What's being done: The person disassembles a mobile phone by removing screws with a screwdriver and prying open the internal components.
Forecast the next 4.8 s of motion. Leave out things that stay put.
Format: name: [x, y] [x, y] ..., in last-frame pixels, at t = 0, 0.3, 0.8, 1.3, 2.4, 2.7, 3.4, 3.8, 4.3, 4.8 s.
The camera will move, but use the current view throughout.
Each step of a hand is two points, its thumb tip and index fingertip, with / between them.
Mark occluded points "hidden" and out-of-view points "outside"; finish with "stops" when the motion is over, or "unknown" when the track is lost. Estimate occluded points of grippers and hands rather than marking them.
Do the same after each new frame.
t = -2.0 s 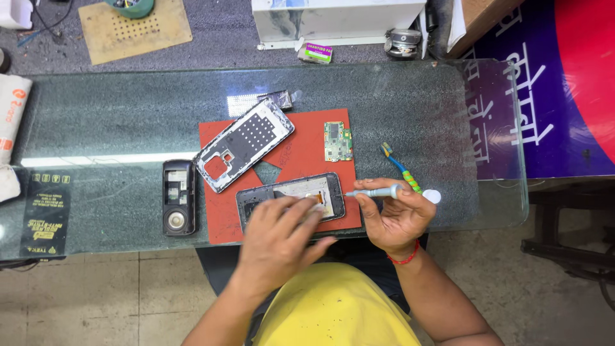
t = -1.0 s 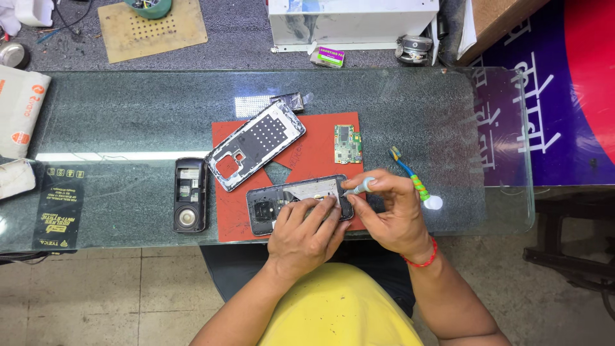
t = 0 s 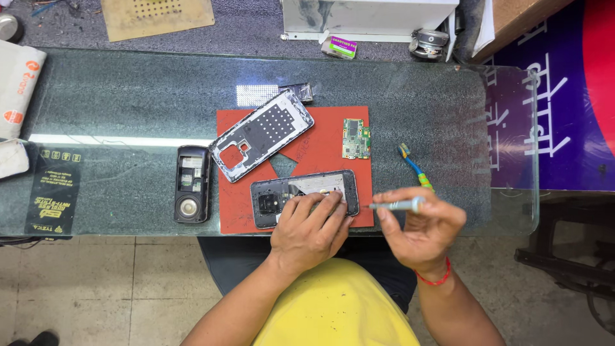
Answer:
light blue precision screwdriver: [394, 206] [390, 213] [383, 220] [376, 222] [370, 215] [365, 216] [357, 214] [373, 189] [364, 188] [366, 185]
right hand: [385, 208]/[422, 202] [380, 218]/[416, 213] [370, 222]/[403, 222] [364, 222]/[392, 218] [381, 230]/[383, 217] [372, 228]/[386, 220] [371, 232]/[368, 217] [379, 198]/[382, 185] [371, 200]/[365, 188] [373, 190]/[378, 180]

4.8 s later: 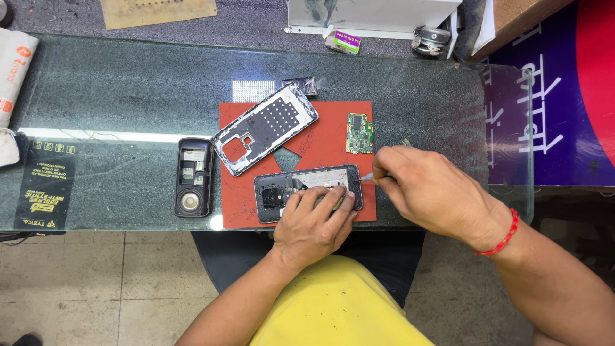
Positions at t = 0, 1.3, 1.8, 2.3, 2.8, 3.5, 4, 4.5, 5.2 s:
light blue precision screwdriver: [370, 177] [363, 165] [363, 162] [360, 163] [357, 163] [353, 164] [294, 174] [271, 160] hidden
opened black smartphone body: [308, 192] [308, 194] [309, 194] [308, 194] [309, 194] [309, 194] [305, 195] [297, 198] [287, 198]
right hand: [377, 182]/[382, 172] [370, 166]/[377, 150] [372, 164]/[376, 153] [368, 164]/[373, 154] [362, 172]/[362, 155] [360, 170]/[364, 157] [305, 180]/[311, 167] [289, 177]/[291, 168] [286, 179]/[278, 164]

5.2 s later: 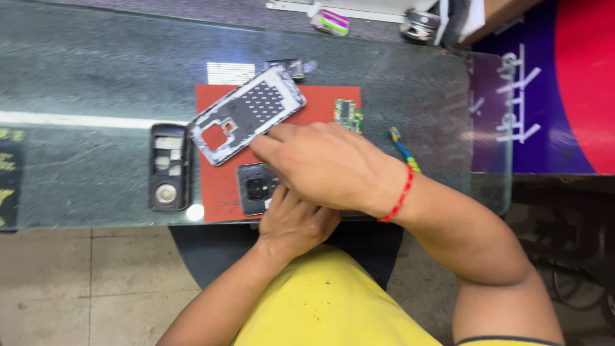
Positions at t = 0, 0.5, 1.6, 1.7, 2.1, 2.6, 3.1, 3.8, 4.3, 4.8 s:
light blue precision screwdriver: hidden hidden [259, 168] [258, 168] [253, 168] [246, 168] hidden hidden hidden hidden
opened black smartphone body: [274, 187] [278, 191] [278, 189] [281, 186] [283, 186] [280, 187] [275, 189] [265, 195] [259, 201] [279, 188]
right hand: [277, 168]/[268, 151] [269, 169]/[261, 153] [275, 170]/[270, 158] [275, 171]/[268, 157] [276, 167]/[269, 155] [254, 167]/[258, 155] [256, 170]/[249, 157] [257, 189]/[253, 177] [256, 195]/[240, 182] [271, 193]/[267, 183]

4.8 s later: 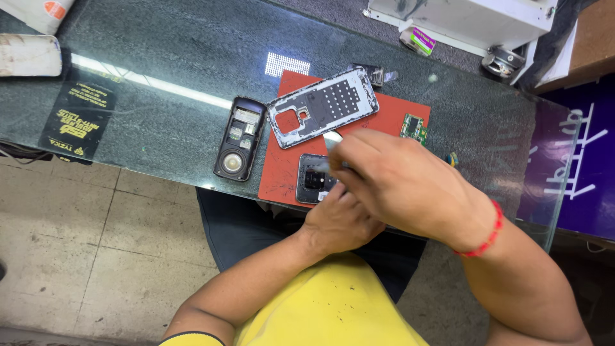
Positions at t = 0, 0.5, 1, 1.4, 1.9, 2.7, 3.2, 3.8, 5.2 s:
light blue precision screwdriver: hidden [354, 178] [354, 177] [346, 175] [363, 197] hidden hidden [358, 176] [349, 204]
opened black smartphone body: [331, 181] [352, 181] [348, 182] [344, 182] [348, 181] [350, 181] [346, 180] [353, 184] [362, 185]
left hand: [380, 219]/[387, 198] [324, 217]/[327, 216] [323, 198]/[308, 172] [322, 194]/[308, 170] [329, 203]/[307, 171] [326, 204]/[310, 171] [318, 207]/[304, 173] [326, 207]/[321, 172] [337, 208]/[327, 172]
right hand: [344, 182]/[343, 171] [365, 186]/[368, 178] [356, 190]/[358, 174] [355, 188]/[354, 174] [368, 207]/[373, 195] [357, 217]/[353, 198] [365, 208]/[361, 197] [356, 200]/[366, 181] [355, 216]/[361, 206]

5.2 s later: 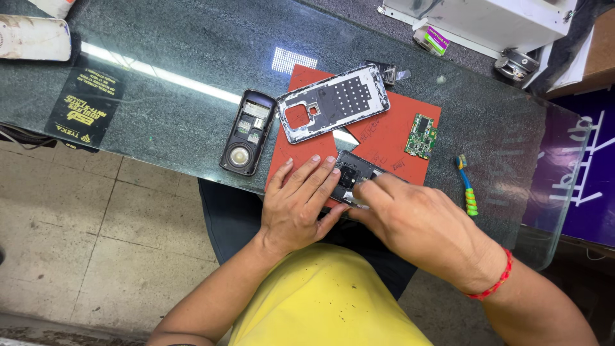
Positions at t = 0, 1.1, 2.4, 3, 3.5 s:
light blue precision screwdriver: [357, 204] hidden [410, 182] [473, 193] [480, 185]
opened black smartphone body: [370, 185] [361, 188] [375, 198] [366, 193] [364, 186]
left hand: [343, 207]/[335, 171] [344, 207]/[324, 173] [344, 211]/[326, 175] [367, 225]/[354, 163] [356, 217]/[351, 155]
right hand: [363, 216]/[369, 206] [356, 214]/[364, 205] [415, 190]/[428, 182] [472, 197]/[482, 203] [477, 187]/[488, 191]

